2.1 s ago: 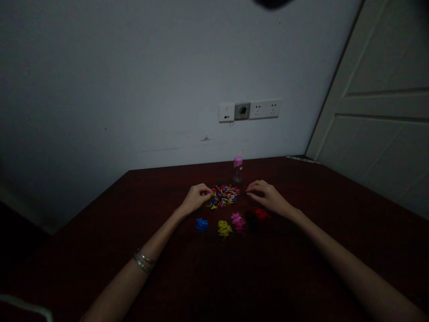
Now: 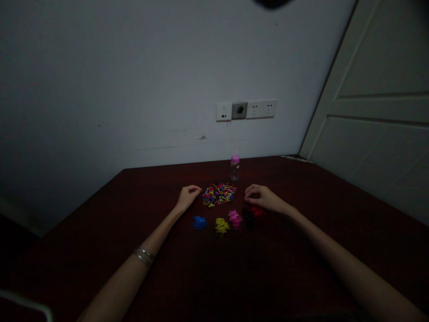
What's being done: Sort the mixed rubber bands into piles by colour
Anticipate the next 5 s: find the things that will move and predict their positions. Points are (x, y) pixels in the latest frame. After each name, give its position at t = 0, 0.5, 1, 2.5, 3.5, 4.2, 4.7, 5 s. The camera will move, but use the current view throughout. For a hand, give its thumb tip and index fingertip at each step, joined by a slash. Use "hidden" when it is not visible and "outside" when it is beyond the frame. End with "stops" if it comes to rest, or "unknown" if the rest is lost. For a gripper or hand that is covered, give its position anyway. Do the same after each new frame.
black rubber band: hidden (232, 203) (232, 202) (250, 217) hidden hidden hidden hidden
blue rubber band: hidden hidden hidden hidden hidden (202, 197) (198, 216) (200, 221)
left hand: (201, 190)/(202, 191) (201, 191)/(202, 192) (201, 192)/(202, 193) (201, 192)/(202, 194) (201, 197)/(202, 197) (199, 197)/(201, 198) (198, 215)/(198, 216) (199, 223)/(200, 222)
right hand: (247, 200)/(246, 200) (232, 205)/(234, 204) (231, 203)/(234, 204) (255, 220)/(255, 220) (250, 196)/(249, 199) stops

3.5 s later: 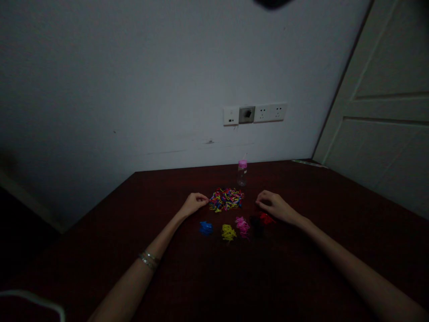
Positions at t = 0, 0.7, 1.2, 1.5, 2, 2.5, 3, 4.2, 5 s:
blue rubber band: hidden (208, 201) (204, 221) (206, 226) hidden hidden hidden hidden hidden
left hand: (207, 202)/(208, 201) (206, 202)/(207, 202) (204, 220)/(204, 221) (205, 228)/(206, 227) (204, 202)/(206, 205) (204, 192)/(206, 193) (204, 194)/(207, 196) stops
right hand: (258, 202)/(257, 205) (258, 204)/(258, 207) (259, 204)/(258, 207) (259, 204)/(259, 207) (260, 202)/(258, 204) (256, 202)/(254, 201) (245, 199)/(242, 192) (247, 196)/(247, 196) (247, 190)/(245, 189)

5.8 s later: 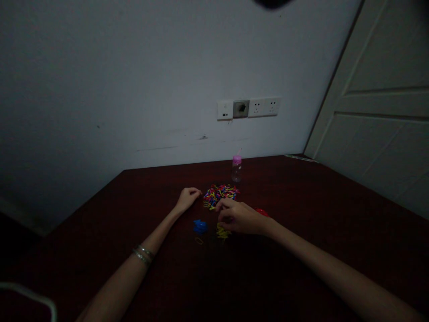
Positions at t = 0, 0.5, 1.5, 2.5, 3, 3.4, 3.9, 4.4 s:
yellow rubber band: (199, 241) (196, 240) (224, 224) hidden hidden hidden hidden hidden
yellow rubber band: hidden hidden hidden (206, 205) (204, 201) (219, 216) (220, 225) hidden
left hand: (199, 193)/(202, 194) (200, 194)/(203, 196) (200, 193)/(202, 196) (204, 206)/(204, 207) (201, 199)/(201, 201) (216, 215)/(215, 217) (221, 227)/(221, 224) (207, 197)/(207, 199)
right hand: (222, 226)/(221, 225) (202, 244)/(205, 240) (228, 226)/(225, 222) (252, 196)/(249, 197) (252, 196)/(249, 197) (252, 195)/(249, 196) (252, 196)/(249, 197) (245, 201)/(242, 201)

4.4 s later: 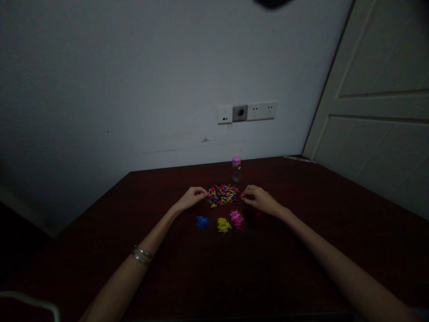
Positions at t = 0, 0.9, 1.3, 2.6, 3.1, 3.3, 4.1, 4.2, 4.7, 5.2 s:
yellow rubber band: hidden (230, 200) (230, 200) (225, 221) hidden hidden hidden hidden hidden hidden
blue rubber band: hidden hidden hidden hidden hidden hidden (206, 202) (205, 201) (200, 216) hidden
left hand: (208, 195)/(208, 197) (198, 191)/(199, 192) (199, 192)/(200, 194) (199, 193)/(200, 195) (202, 197)/(203, 198) (206, 201)/(204, 202) (203, 202)/(205, 203) (201, 200)/(203, 201) (198, 217)/(200, 215) (197, 192)/(197, 196)
right hand: (244, 199)/(242, 199) (234, 203)/(233, 202) (234, 202)/(233, 202) (230, 224)/(229, 226) (230, 216)/(231, 215) (236, 199)/(238, 202) (250, 194)/(248, 196) (250, 195)/(248, 196) (250, 196)/(248, 198) (246, 197)/(243, 196)

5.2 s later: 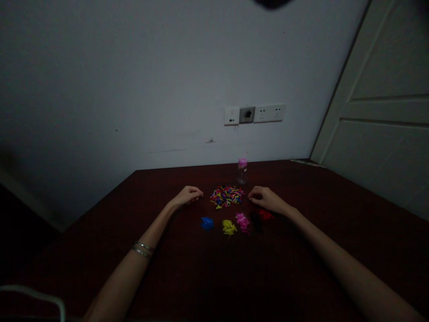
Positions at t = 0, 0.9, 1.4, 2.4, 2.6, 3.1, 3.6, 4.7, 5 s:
blue rubber band: hidden (242, 200) (243, 193) (232, 204) (227, 204) (206, 217) hidden hidden hidden
black rubber band: hidden hidden hidden hidden hidden hidden hidden (244, 202) (255, 204)
left hand: (203, 193)/(202, 197) (201, 192)/(201, 196) (202, 192)/(201, 196) (229, 207)/(229, 207) (226, 204)/(227, 206) (205, 218)/(206, 219) (209, 215)/(208, 215) (208, 192)/(208, 195) (208, 193)/(209, 196)
right hand: (252, 199)/(249, 199) (244, 202)/(243, 203) (246, 195)/(245, 196) (236, 204)/(234, 206) (237, 202)/(233, 198) (244, 195)/(241, 191) (249, 194)/(245, 192) (246, 201)/(245, 202) (258, 203)/(257, 204)

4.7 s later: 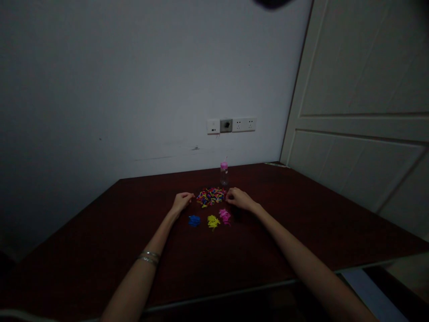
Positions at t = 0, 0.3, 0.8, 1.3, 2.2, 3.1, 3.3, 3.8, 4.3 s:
black rubber band: (227, 200) (235, 201) (237, 210) hidden hidden hidden hidden hidden hidden
black rubber band: hidden hidden hidden hidden hidden (198, 201) (199, 200) (210, 199) (215, 201)
left hand: (194, 194)/(194, 198) (194, 196)/(195, 198) (194, 196)/(195, 199) (196, 206)/(197, 206) (200, 208)/(201, 209) (198, 200)/(198, 203) (199, 199)/(199, 202) (209, 198)/(210, 201) (213, 200)/(215, 202)
right hand: (228, 200)/(227, 201) (237, 200)/(236, 200) (240, 209)/(239, 210) (241, 200)/(240, 202) (241, 203)/(239, 204) (242, 203)/(240, 204) (242, 202)/(240, 204) (223, 202)/(221, 200) (218, 204)/(218, 204)

